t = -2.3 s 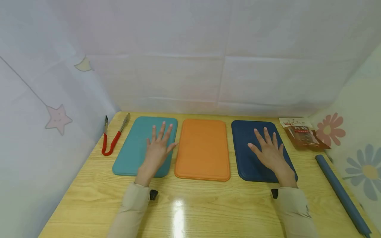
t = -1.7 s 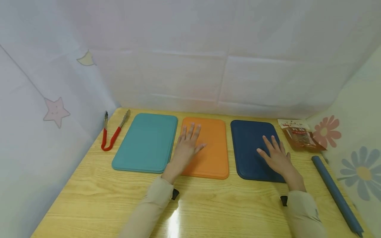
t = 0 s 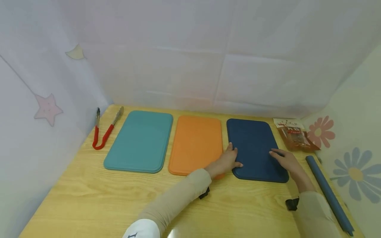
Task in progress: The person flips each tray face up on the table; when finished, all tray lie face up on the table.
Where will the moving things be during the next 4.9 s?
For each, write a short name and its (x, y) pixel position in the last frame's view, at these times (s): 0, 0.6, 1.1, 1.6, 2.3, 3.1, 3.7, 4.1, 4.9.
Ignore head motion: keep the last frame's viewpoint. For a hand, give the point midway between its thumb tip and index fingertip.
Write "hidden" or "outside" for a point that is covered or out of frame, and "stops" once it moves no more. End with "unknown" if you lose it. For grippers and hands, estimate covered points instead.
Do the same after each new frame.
dark blue tray: (254, 149) (256, 149) (260, 146) (262, 144) (254, 143) (244, 146) (247, 153) (254, 159) (258, 158)
left hand: (235, 157) (234, 156) (235, 155) (240, 155) (256, 140) (242, 141) (231, 146) (230, 147) (228, 153)
right hand: (266, 150) (277, 148) (283, 139) (283, 132) (259, 123) (243, 128) (255, 158) (268, 161) (277, 154)

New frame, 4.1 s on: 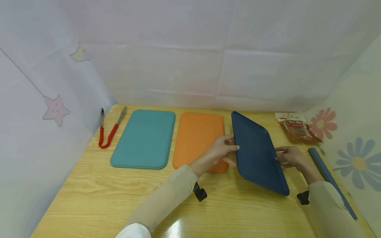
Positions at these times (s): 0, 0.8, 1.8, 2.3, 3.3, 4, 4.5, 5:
orange tray: (201, 141) (201, 141) (201, 141) (201, 141) (202, 142) (202, 140) (207, 138) (211, 137)
left hand: (233, 141) (231, 148) (204, 140) (177, 145) (180, 144) (180, 145) (186, 152) (195, 161)
right hand: (271, 155) (280, 148) (241, 139) (215, 141) (220, 140) (222, 132) (226, 122) (223, 115)

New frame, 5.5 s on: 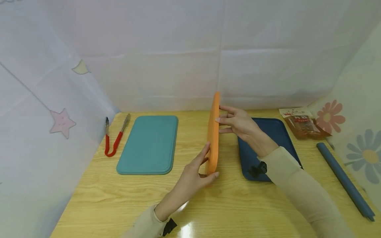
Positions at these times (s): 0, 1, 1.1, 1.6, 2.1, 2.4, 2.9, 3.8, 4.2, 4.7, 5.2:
orange tray: (213, 135) (197, 145) (197, 145) (203, 150) (207, 147) stops
left hand: (209, 158) (173, 153) (171, 153) (172, 142) (177, 143) (179, 145) (177, 144) (130, 145) stops
right hand: (212, 112) (214, 145) (215, 146) (223, 147) (227, 142) (227, 141) (227, 141) (177, 141) (166, 142) stops

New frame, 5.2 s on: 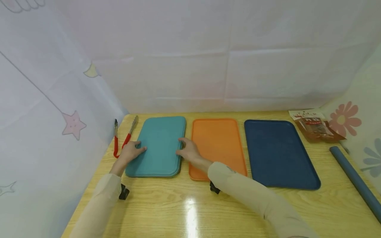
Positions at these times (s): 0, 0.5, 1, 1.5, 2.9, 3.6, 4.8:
teal tray: (157, 146) (159, 146) (161, 143) (160, 142) (149, 141) (141, 148) (147, 152)
left hand: (137, 144) (139, 146) (144, 164) (145, 172) (129, 160) (101, 160) (114, 147)
right hand: (172, 145) (175, 136) (174, 130) (168, 124) (151, 121) (162, 153) (173, 147)

